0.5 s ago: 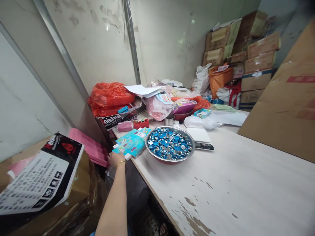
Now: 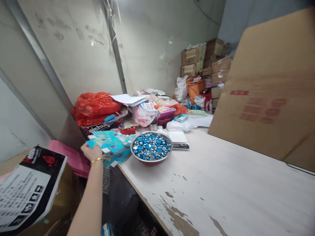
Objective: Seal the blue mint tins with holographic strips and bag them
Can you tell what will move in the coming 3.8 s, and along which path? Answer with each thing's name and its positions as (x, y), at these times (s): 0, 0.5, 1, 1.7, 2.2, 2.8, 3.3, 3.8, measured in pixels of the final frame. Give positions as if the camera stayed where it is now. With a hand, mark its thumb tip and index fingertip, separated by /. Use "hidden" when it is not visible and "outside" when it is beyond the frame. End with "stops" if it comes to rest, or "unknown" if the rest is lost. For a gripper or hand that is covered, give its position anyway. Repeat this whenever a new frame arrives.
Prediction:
stack of flat carton blanks: (150, 169) outside hidden hidden hidden hidden hidden hidden

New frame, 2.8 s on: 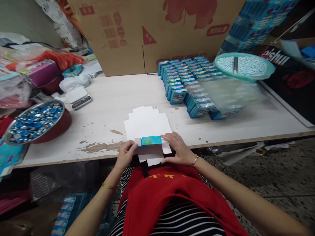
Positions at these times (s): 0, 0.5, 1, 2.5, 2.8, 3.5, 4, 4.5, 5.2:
blue and white cardboard tray: (148, 130) (150, 131) (152, 129) (151, 127) (151, 127) (150, 125) (147, 136) (148, 136) (151, 135)
left hand: (137, 144)/(135, 150) (150, 150)/(145, 157) (154, 150)/(152, 154) unknown
right hand: (161, 158)/(160, 138) (166, 147)/(167, 150) (170, 149)/(162, 146) (161, 147)/(158, 148) (161, 147)/(159, 149) (162, 133)/(160, 122) (156, 136)/(150, 127) (160, 130)/(159, 129) (158, 122)/(156, 118)

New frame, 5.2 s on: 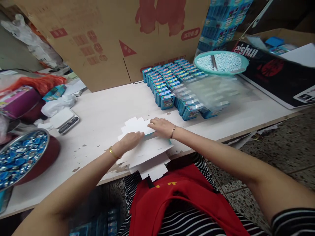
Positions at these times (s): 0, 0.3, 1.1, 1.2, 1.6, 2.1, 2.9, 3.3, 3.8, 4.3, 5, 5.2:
blue and white cardboard tray: (149, 147) (145, 150) (142, 147) (142, 146) (143, 146) (144, 147) (150, 146) (154, 142) (154, 140) (154, 136) (148, 120) (148, 120)
left hand: (137, 138)/(140, 138) (134, 139)/(139, 139) (140, 158)/(143, 155) (140, 157)/(142, 155) (142, 154)/(141, 152) (143, 152)/(144, 151) (139, 153)/(142, 143) (148, 159)/(152, 152) (157, 159)/(156, 159) (158, 159)/(150, 140) (146, 146)/(141, 134) (156, 137)/(156, 126)
right hand: (154, 133)/(151, 129) (162, 156)/(162, 154) (159, 151)/(156, 153) (159, 151)/(158, 153) (155, 153)/(157, 151) (157, 154)/(160, 152) (158, 160)/(151, 150) (162, 155)/(163, 155) (171, 165)/(160, 154) (165, 153)/(161, 141) (172, 133)/(170, 121) (170, 120)/(169, 111)

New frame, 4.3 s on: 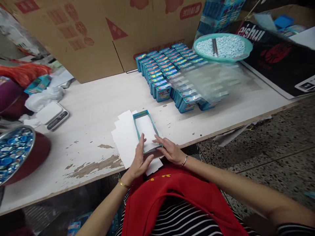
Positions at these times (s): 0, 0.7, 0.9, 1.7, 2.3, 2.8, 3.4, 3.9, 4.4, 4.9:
blue and white cardboard tray: (147, 132) (141, 115) (141, 114) (141, 131) (144, 135) (148, 135) (148, 133) (146, 131) (147, 126) (151, 124)
bunch of blue mint tins: (162, 91) (162, 91) (162, 91) (162, 91) (162, 91) (162, 91) (162, 91) (162, 91) (162, 91) (157, 87)
left hand: (151, 156)/(142, 136) (139, 143)/(133, 130) (150, 133)/(150, 122) (137, 154)/(140, 153) (149, 155)/(147, 158) (156, 155)/(153, 158) (154, 148)/(150, 140) (154, 150)/(154, 155) (158, 146)/(153, 149) (163, 91)/(153, 71)
right hand: (159, 149)/(154, 137) (166, 128)/(164, 116) (164, 114)/(164, 105) (156, 146)/(152, 146) (164, 152)/(156, 151) (172, 158)/(162, 152) (161, 152)/(156, 147) (158, 149)/(158, 152) (159, 147)/(156, 143) (159, 126)/(158, 115)

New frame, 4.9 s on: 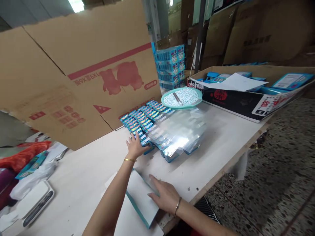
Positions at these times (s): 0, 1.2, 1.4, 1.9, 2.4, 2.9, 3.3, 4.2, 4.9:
blue and white cardboard tray: (142, 197) (156, 185) (156, 189) (158, 187) (158, 187) (158, 187) (158, 187) (154, 190) (153, 179)
bunch of blue mint tins: (145, 144) (137, 152) (147, 172) (150, 166) (143, 159) stops
bunch of blue mint tins: (171, 153) (171, 153) (171, 153) (171, 153) (171, 153) (173, 146) (162, 177) (156, 191) (158, 188)
stack of clear plastic bags: (178, 131) (178, 131) (178, 131) (178, 131) (183, 119) (182, 118) (183, 128) (182, 125) (182, 125)
left hand: (150, 147)/(138, 132) (140, 160)/(126, 141) (148, 183)/(139, 153) (158, 162)/(152, 155) (174, 154)/(165, 138) (177, 155)/(171, 132) (166, 192)/(154, 154) (156, 205)/(152, 173) (171, 200)/(165, 173)
right hand: (152, 193)/(150, 177) (169, 188)/(165, 176) (170, 188)/(165, 175) (180, 166)/(174, 153) (179, 127)/(178, 129) (180, 126)/(178, 129) (174, 154)/(173, 140) (172, 191)/(166, 170) (166, 215)/(164, 178)

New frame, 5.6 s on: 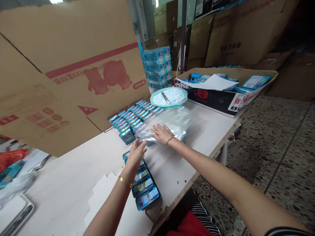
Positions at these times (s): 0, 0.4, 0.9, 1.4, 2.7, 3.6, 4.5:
blue and white cardboard tray: (142, 182) (142, 182) (142, 182) (142, 182) (142, 182) (147, 183) outside
bunch of blue mint tins: (133, 163) (133, 163) (133, 163) (133, 163) (133, 163) (140, 161) outside
bunch of blue mint tins: (145, 191) (145, 191) (145, 191) (145, 191) (145, 191) (149, 189) outside
single clear plastic bag: (158, 129) (157, 130) (162, 131) (162, 134) (167, 146) (165, 163) (137, 200)
left hand: (147, 140)/(144, 140) (145, 135)/(138, 135) (157, 127)/(155, 132) (155, 130)/(151, 126) (185, 178)/(186, 179) (137, 166)/(142, 166) outside
right hand: (152, 135)/(150, 131) (157, 126)/(157, 130) (159, 131)/(163, 136) (164, 127)/(164, 129) (171, 148)/(165, 145) (160, 188)/(152, 184) (139, 215)/(127, 204)

